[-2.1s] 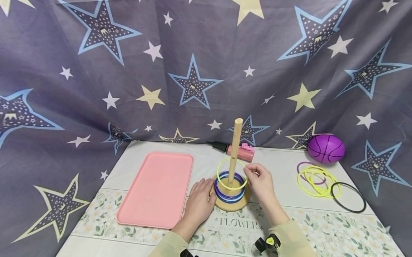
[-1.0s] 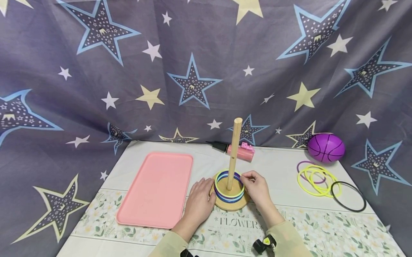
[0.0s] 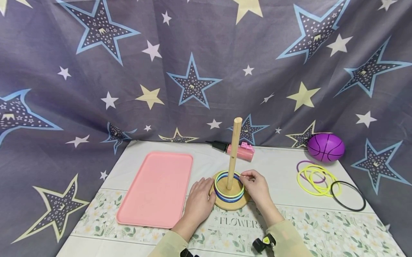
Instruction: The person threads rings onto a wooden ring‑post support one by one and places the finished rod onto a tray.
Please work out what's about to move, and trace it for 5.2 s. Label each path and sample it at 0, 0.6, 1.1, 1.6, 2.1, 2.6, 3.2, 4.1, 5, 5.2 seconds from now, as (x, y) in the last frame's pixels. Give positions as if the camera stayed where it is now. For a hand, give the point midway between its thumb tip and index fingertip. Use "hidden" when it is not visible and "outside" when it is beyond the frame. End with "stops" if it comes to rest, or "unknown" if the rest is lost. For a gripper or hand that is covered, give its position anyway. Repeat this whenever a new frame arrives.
right hand: (237, 176) (248, 171) (268, 167) (291, 167) (308, 171) (316, 174) (322, 178) (324, 183) (322, 177) (319, 175)

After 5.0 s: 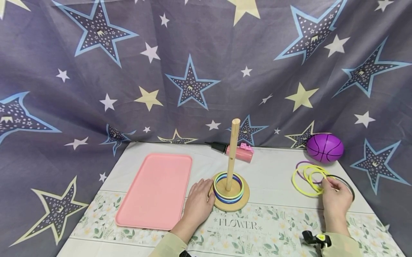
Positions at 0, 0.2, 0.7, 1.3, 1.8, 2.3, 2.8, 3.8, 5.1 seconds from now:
bright yellow ring: (309, 181) (307, 179) (300, 171) (292, 157) (285, 149) (277, 142) (262, 136) (238, 140) (230, 169)
right hand: (321, 178) (319, 176) (309, 167) (301, 150) (295, 141) (287, 133) (273, 125) (248, 128) (236, 160)

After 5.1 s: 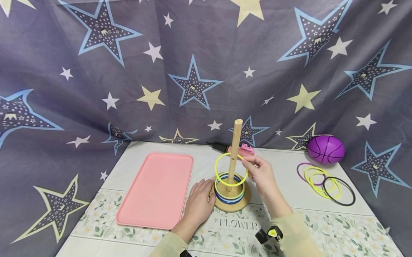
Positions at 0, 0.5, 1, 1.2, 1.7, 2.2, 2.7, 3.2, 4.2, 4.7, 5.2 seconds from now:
bright yellow ring: (231, 169) (231, 176) (230, 181) (230, 182) stops
right hand: (238, 160) (236, 167) (235, 171) (235, 172) (235, 175) (235, 175) (235, 177) (237, 174) (282, 171) (302, 176) (320, 181)

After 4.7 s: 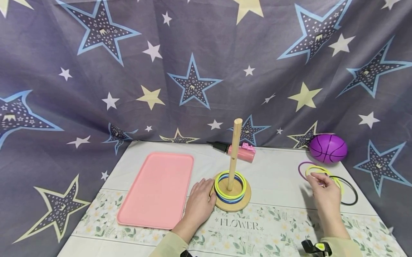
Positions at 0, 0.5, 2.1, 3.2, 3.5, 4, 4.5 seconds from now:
black ring: (341, 191) (341, 191) (343, 188) (343, 188) (343, 186) (347, 184) (342, 178)
right hand: (304, 175) (322, 181) (324, 188) (325, 187) (331, 186) (340, 184) (343, 178)

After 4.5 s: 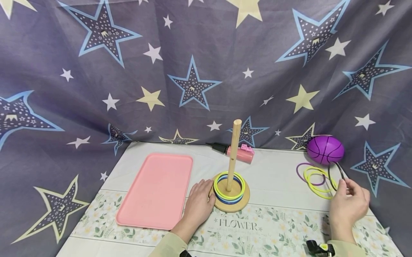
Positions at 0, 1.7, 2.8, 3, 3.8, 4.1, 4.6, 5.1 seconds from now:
black ring: (339, 178) (292, 146) (265, 136) (257, 135) (240, 136) (238, 139) (235, 147) (234, 156)
right hand: (340, 179) (306, 145) (279, 135) (272, 133) (254, 133) (252, 136) (249, 143) (245, 152)

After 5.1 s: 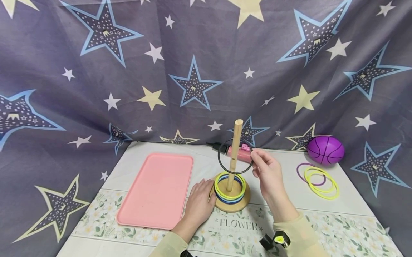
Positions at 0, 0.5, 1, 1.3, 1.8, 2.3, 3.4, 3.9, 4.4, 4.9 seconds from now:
black ring: (235, 156) (232, 168) (231, 177) (231, 180) (231, 183) stops
right hand: (246, 152) (242, 163) (240, 171) (239, 174) (239, 176) (239, 177) (264, 175) (283, 174) (298, 176) (311, 181)

